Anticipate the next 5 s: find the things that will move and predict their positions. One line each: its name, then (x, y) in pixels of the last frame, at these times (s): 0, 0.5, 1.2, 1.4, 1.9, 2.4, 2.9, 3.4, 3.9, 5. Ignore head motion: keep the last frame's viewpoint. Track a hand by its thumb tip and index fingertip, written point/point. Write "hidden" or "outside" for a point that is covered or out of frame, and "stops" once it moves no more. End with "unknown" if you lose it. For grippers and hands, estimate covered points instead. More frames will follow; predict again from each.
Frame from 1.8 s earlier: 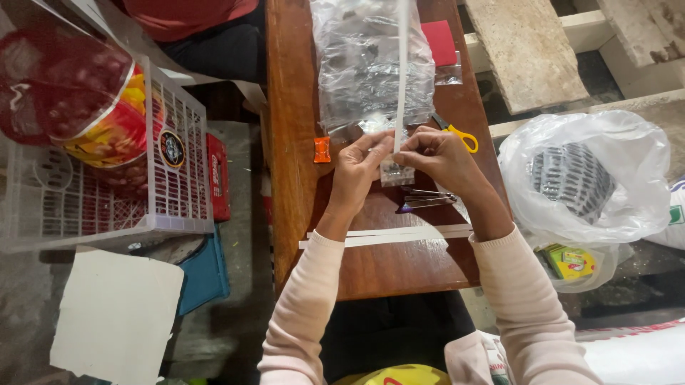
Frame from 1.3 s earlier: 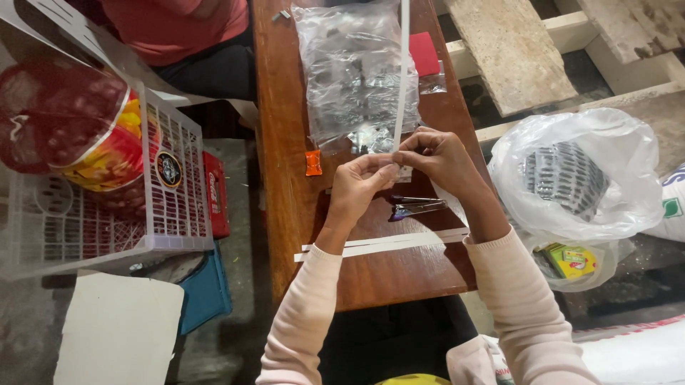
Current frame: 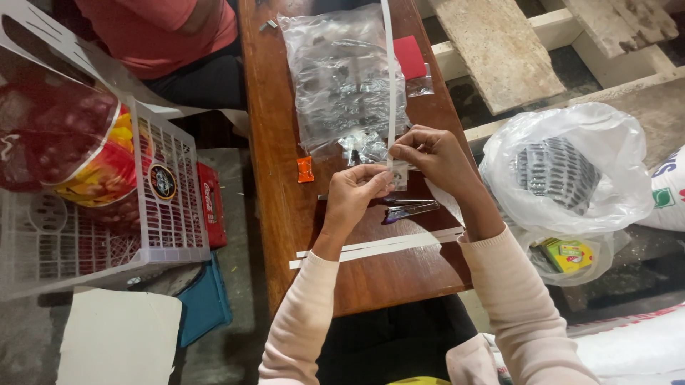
long white paper strip: (392, 77) (384, 84) (351, 76) (371, 68) (407, 67) (407, 66) (404, 65) (402, 66) (376, 69) (406, 77)
purple stapler: (410, 213) (410, 213) (410, 213) (410, 213) (410, 213) (410, 213) (410, 213) (410, 213) (410, 213) (427, 170)
small clear sachet: (398, 174) (396, 173) (375, 160) (387, 167) (406, 183) (405, 182) (406, 182) (405, 184) (392, 171) (401, 183)
left hand: (393, 174)/(388, 167) (389, 170)/(385, 164) (367, 159)/(364, 154) (380, 166)/(378, 160) (401, 180)/(399, 171) (403, 178)/(400, 166) (403, 181)/(398, 167) (401, 182)/(400, 170) (387, 174)/(383, 164) (398, 185)/(398, 175)
right hand: (392, 151)/(391, 152) (400, 149)/(395, 152) (399, 233)/(397, 192) (393, 198)/(393, 160) (398, 172)/(399, 170) (396, 169)/(398, 166) (397, 169)/(397, 167) (396, 170)/(396, 169) (400, 187)/(401, 171) (408, 189)/(410, 155)

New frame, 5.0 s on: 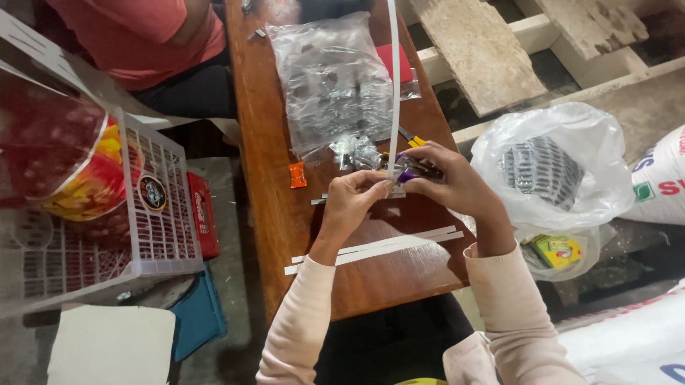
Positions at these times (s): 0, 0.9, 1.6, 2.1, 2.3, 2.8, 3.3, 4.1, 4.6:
long white paper strip: (396, 80) (441, 85) (449, 90) (434, 86) (416, 104) (300, 79) (359, 77) (401, 80) (474, 91)
purple stapler: (420, 170) (409, 178) (401, 179) (400, 180) (413, 177) (398, 208) stops
yellow stapler: hidden hidden hidden hidden hidden (389, 167) (415, 150) (401, 179) (391, 180)
small clear sachet: (395, 184) hidden hidden hidden (387, 181) (345, 155) (376, 172) hidden hidden
left hand: (392, 186)/(391, 176) (391, 187)/(392, 177) (387, 186)/(388, 176) (390, 188)/(390, 178) (384, 184)/(383, 174) (336, 160)/(334, 155) (370, 174)/(366, 165) (382, 185)/(381, 174) (376, 186)/(379, 176)
right hand: (402, 189)/(402, 156) (393, 196)/(398, 170) (389, 191)/(392, 172) (390, 194)/(395, 176) (403, 194)/(404, 165) (399, 179)/(398, 153) (404, 171)/(400, 143) (388, 195)/(387, 170) (381, 191)/(379, 168)

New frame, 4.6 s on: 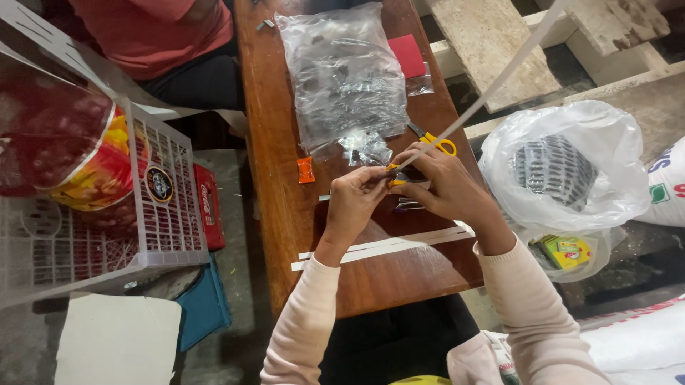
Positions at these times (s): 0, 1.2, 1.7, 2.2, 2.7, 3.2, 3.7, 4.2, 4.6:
long white paper strip: (495, 86) (284, 73) (176, 90) (217, 77) (351, 75) (328, 78) (310, 86) (322, 76) (369, 81)
purple stapler: (410, 206) (410, 206) (368, 210) (315, 221) stops
yellow stapler: (405, 176) (424, 185) (398, 194) (344, 210) (410, 205) stops
small clear sachet: hidden hidden (274, 135) (301, 137) (373, 162) (362, 159) (353, 157) (360, 162) (385, 173)
small clear sachet: hidden hidden hidden hidden hidden hidden hidden (388, 156) (408, 162)
left hand: (388, 183)/(391, 173) (335, 147)/(329, 142) (270, 142)/(266, 138) (294, 143)/(288, 138) (368, 165)/(363, 157) (356, 159)/(355, 153) (344, 158)/(339, 150) (351, 163)/(345, 153) (380, 178)/(376, 164)
right hand: (394, 189)/(393, 164) (420, 200)/(410, 169) (392, 214)/(384, 180) (345, 228)/(335, 192) (386, 184)/(379, 156) (391, 141)/(389, 147) (381, 160)/(388, 150) (399, 152)/(396, 147) (420, 149)/(407, 145)

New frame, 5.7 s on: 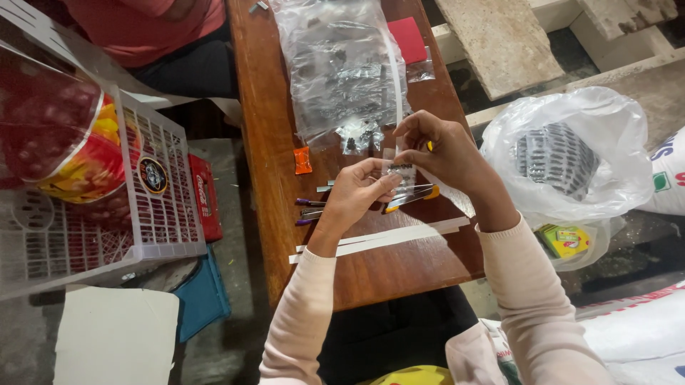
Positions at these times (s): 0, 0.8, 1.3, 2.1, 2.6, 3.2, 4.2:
long white paper strip: (397, 86) (400, 72) (405, 71) (399, 73) (386, 65) (376, 65) (388, 60)
yellow stapler: (412, 197) (412, 197) (412, 197) (412, 197) (412, 197) (412, 197) (429, 137)
left hand: (399, 178)/(396, 165) (398, 171)/(393, 163) (378, 155)/(390, 158) (397, 167)/(393, 158) (393, 166)/(389, 156) stops
right hand: (397, 160)/(396, 134) (398, 155)/(401, 149) (399, 154)/(399, 155) (396, 153)/(399, 155) (404, 155)/(405, 153) (409, 149)/(409, 150) (421, 160)/(412, 132)

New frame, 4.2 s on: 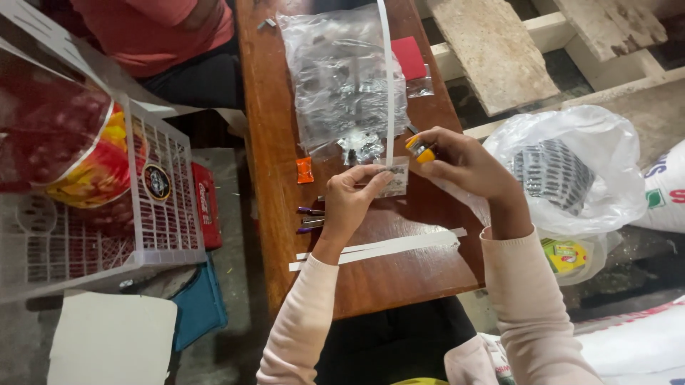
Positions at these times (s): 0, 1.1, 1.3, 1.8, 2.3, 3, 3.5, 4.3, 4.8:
long white paper strip: (390, 77) (441, 79) (435, 77) (448, 82) (405, 111) (307, 78) (329, 72) (385, 89) (396, 101)
yellow stapler: (428, 150) (406, 172) (404, 172) (404, 173) (405, 171) (402, 209) stops
small clear sachet: (393, 185) hidden hidden hidden hidden (347, 165) (358, 171) (390, 192) (395, 202)
small clear sachet: (395, 170) hidden hidden hidden hidden (343, 148) (355, 154) (391, 179) (399, 186)
left hand: (390, 176)/(388, 170) (386, 180)/(389, 170) (384, 181)/(387, 171) (386, 182)/(389, 172) (375, 173)/(373, 165) (339, 151)/(335, 148) (350, 161)/(347, 157) (390, 181)/(387, 176) (398, 185)/(396, 182)
right hand: (420, 171)/(411, 144) (388, 190)/(394, 168) (381, 193)/(386, 168) (383, 190)/(391, 169) (391, 191)/(397, 167) (370, 156)/(367, 138) (374, 152)/(378, 141) (394, 155)/(397, 148) (389, 162)/(393, 155)

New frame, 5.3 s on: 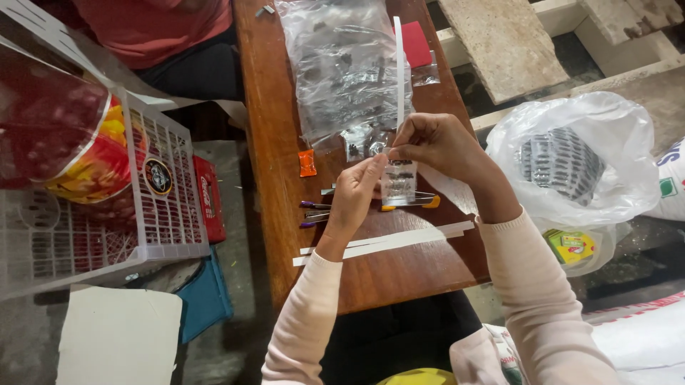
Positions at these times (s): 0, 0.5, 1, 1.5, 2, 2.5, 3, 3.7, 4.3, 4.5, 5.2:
long white paper strip: (400, 86) (398, 85) (379, 72) (380, 70) (372, 76) (375, 77) (376, 68) stops
yellow stapler: (415, 201) (415, 201) (415, 201) (415, 201) (415, 201) (415, 201) (415, 201) (415, 201) (415, 201) (415, 201) (396, 203)
small clear sachet: (398, 195) (396, 196) (392, 189) (394, 188) (391, 188) stops
small clear sachet: (399, 180) (399, 182) (395, 174) (397, 174) (394, 174) stops
small clear sachet: (400, 164) (401, 166) (396, 158) (398, 159) (394, 160) (393, 158) stops
left hand: (380, 160)/(391, 169) (396, 169)/(394, 169) (388, 166)/(386, 159) (390, 166)/(388, 158) (385, 164)/(382, 157) stops
right hand: (390, 158)/(392, 147) (390, 160)/(392, 149) (402, 151)/(403, 150) (397, 151)/(396, 151) (393, 153)/(394, 150) (399, 147)/(398, 148) (394, 227)/(387, 179) (403, 182)/(407, 178) (405, 183)/(405, 173) (402, 168)/(403, 160) (393, 229)/(394, 178)

